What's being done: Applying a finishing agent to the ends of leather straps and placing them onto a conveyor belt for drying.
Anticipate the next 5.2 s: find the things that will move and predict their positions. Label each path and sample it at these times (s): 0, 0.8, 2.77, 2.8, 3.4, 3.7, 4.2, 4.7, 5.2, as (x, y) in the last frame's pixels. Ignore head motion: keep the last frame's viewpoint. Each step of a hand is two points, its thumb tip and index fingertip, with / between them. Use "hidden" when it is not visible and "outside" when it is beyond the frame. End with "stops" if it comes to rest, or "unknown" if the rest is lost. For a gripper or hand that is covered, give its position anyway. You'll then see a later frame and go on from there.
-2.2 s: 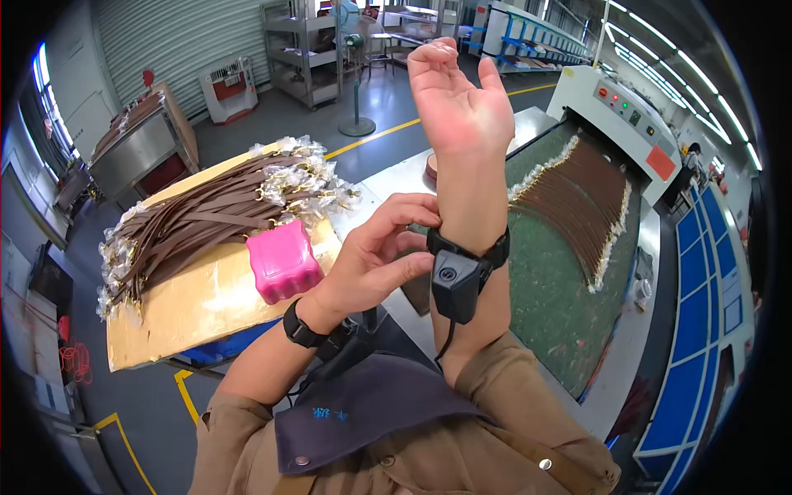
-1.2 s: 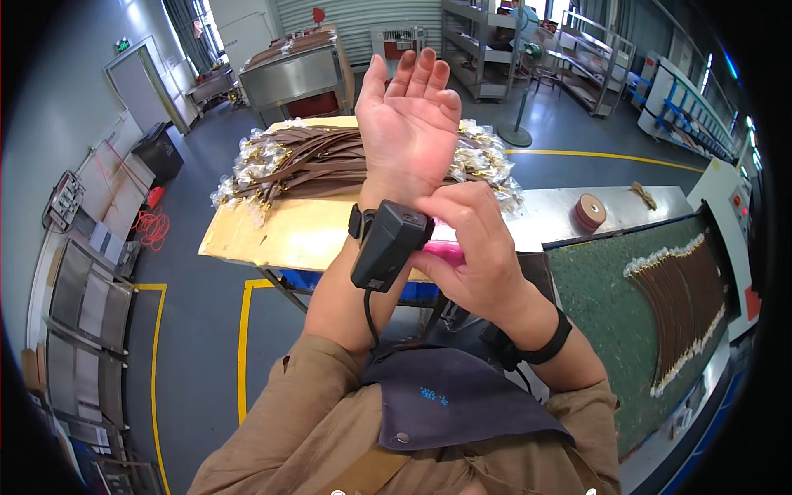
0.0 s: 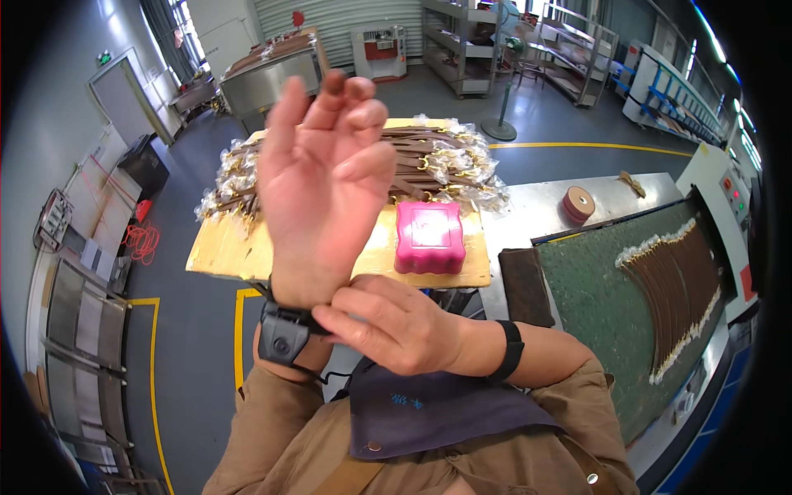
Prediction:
pink plastic lid: (429, 230) (429, 230) (442, 220) (445, 218) (250, 238) (330, 307) hidden hidden hidden
left hand: (286, 87)/(330, 73) (385, 228)/(395, 187) (412, 254)/(451, 194) (414, 254)/(452, 193) (203, 229)/(248, 215) (304, 328)/(321, 310) (386, 279)/(390, 275) (338, 317)/(337, 312) (299, 327)/(307, 321)
right hand: (353, 331)/(327, 304) (523, 401)/(564, 316) (445, 278)/(475, 208) (445, 278)/(475, 208) (444, 281)/(475, 209) (447, 284)/(477, 212) (454, 287)/(478, 215) (447, 293)/(469, 219) (425, 289)/(452, 222)

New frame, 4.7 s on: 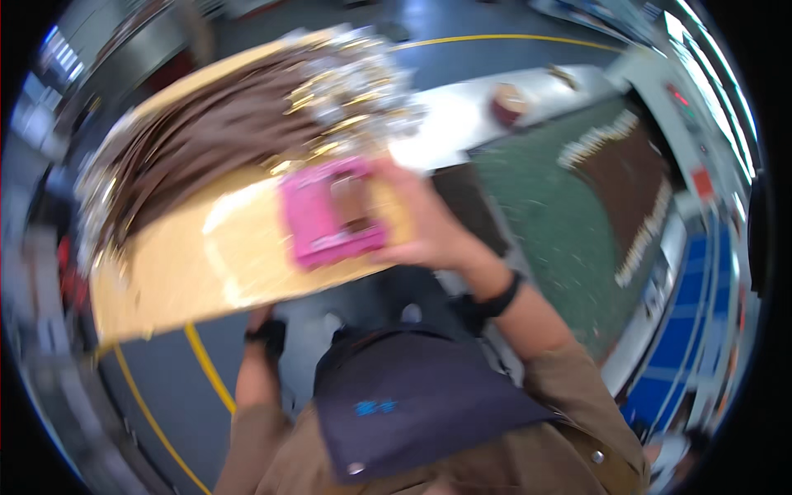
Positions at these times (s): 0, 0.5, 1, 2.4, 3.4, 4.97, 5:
brown leather strap with gold clasps: hidden hidden hidden (210, 68) (173, 28) (190, 261) (190, 261)
left hand: (265, 308)/(262, 300) (226, 367)/(230, 354) (193, 319)/(193, 307) (152, 56)/(162, 52) (43, 138)/(53, 122) (309, 226)/(326, 195) (311, 227)/(329, 194)
right hand: (372, 265)/(374, 160) (343, 269)/(351, 168) (363, 282)/(373, 181) (296, 92)/(296, 85) outside (370, 206)/(374, 233) (371, 209)/(375, 234)

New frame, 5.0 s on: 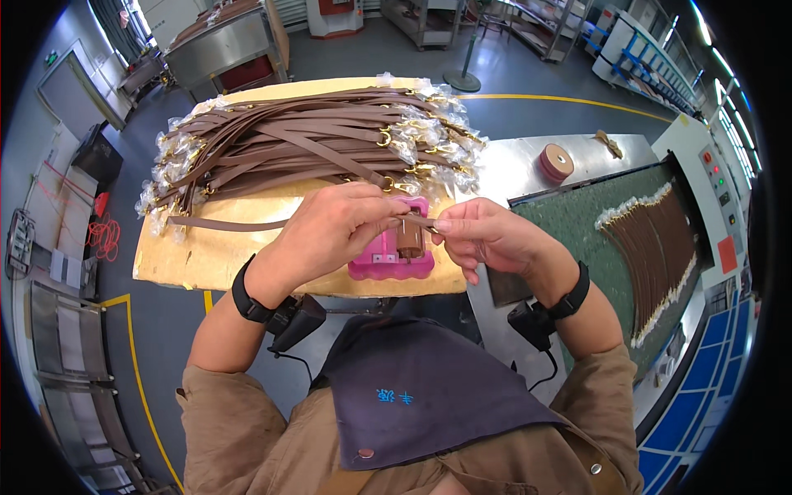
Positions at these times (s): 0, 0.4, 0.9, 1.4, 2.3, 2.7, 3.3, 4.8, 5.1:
brown leather strap with gold clasps: (282, 224) (293, 219) (287, 206) (284, 203) (297, 213) (290, 230) (290, 224) (285, 208) (291, 207)
right hand: (440, 221)/(436, 244) (430, 236)/(433, 241) (430, 232)/(436, 223) (426, 231)/(430, 222) (438, 223)/(442, 231) (450, 215)/(456, 240) (441, 219)/(444, 240) (425, 224)/(431, 216) (428, 223)/(432, 213)

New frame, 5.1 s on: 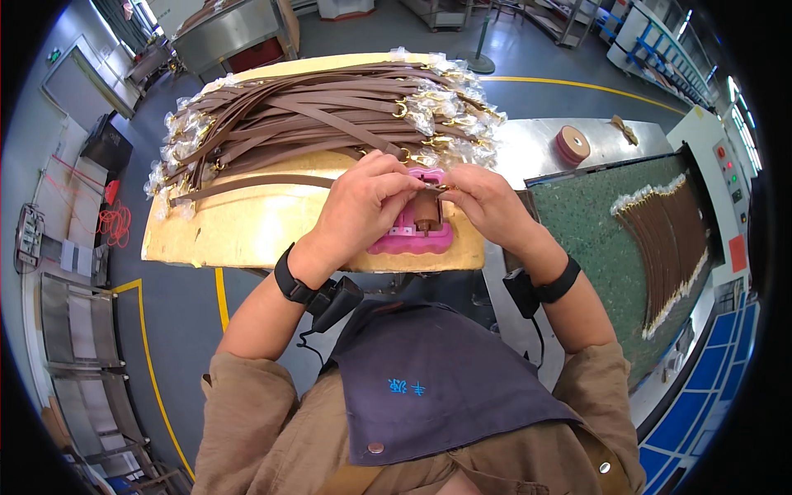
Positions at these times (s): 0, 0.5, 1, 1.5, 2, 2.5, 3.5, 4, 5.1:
brown leather strap with gold clasps: (303, 179) (322, 179) (332, 185) (438, 199) (479, 205) (512, 208) (527, 210) (527, 211) (539, 210)
left hand: (409, 195)/(416, 187) (413, 195)/(420, 186) (408, 200)/(421, 189) (413, 202)/(424, 195) (412, 207)/(425, 196) (404, 206)/(420, 196) (397, 204)/(409, 190) (393, 200)/(415, 189) (403, 200)/(433, 190)
right hand: (445, 197)/(449, 187) (473, 201)/(477, 193) (515, 206)/(518, 202) (559, 217)/(561, 216) (589, 227)/(589, 229) (606, 233)/(606, 235) (615, 239)/(613, 242) (613, 240)/(612, 244) (620, 250)/(618, 252)

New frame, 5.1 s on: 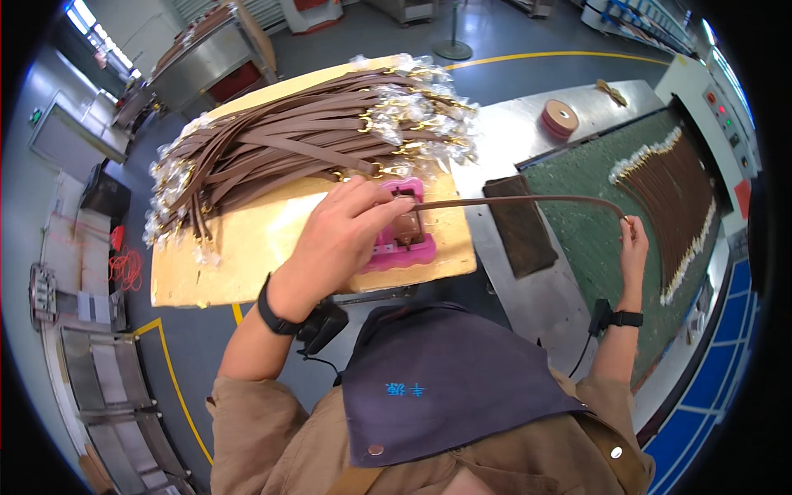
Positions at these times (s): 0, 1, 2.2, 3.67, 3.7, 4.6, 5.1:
brown leather strap with gold clasps: (530, 198) (665, 231) (696, 222) (695, 246) (694, 243) (697, 239) (699, 237)
left hand: (382, 218)/(410, 203) (555, 333)/(558, 317) (615, 316)/(626, 313) (545, 275)/(558, 273) (562, 280)/(576, 281) (605, 315)/(633, 330) (590, 294)/(618, 293)
right hand: (623, 220)/(622, 223) (638, 352)/(626, 356) (651, 341)/(641, 343) (657, 343)/(653, 346) stops

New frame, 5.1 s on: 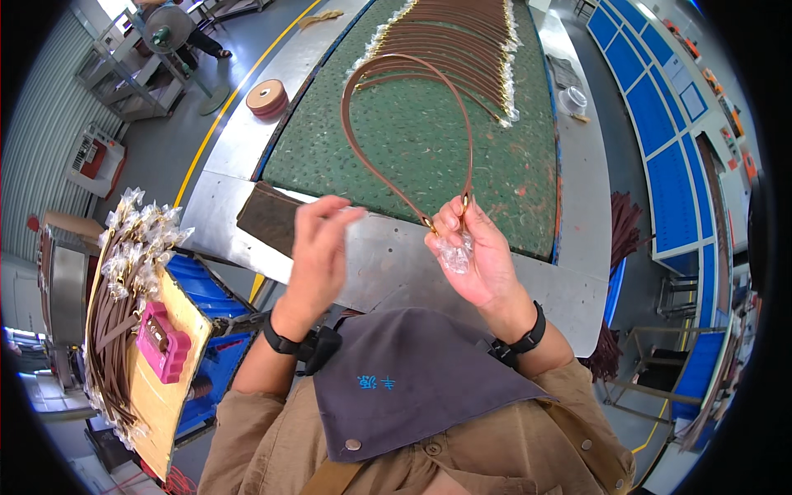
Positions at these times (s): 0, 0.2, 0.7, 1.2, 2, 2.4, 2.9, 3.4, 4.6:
brown leather strap with gold clasps: (396, 56) (394, 61) (378, 74) (375, 78) (408, 61) (420, 75) (423, 43) (397, 22) (438, 65)
left hand: (339, 239)/(359, 212) (300, 242)/(308, 224) (346, 240)/(378, 219) (370, 239)/(416, 222) (303, 209)/(301, 189) (318, 259)/(311, 236) (379, 240)/(378, 215) (437, 206)/(450, 196) (353, 104)/(348, 105)
right hand: (470, 200)/(463, 209) (473, 203)/(463, 217) (466, 201)/(452, 217) (466, 200)/(451, 220) (475, 199)/(468, 210) (472, 202)/(463, 214) (494, 182)/(486, 194) (488, 168)/(478, 183) (514, 137)/(513, 147)

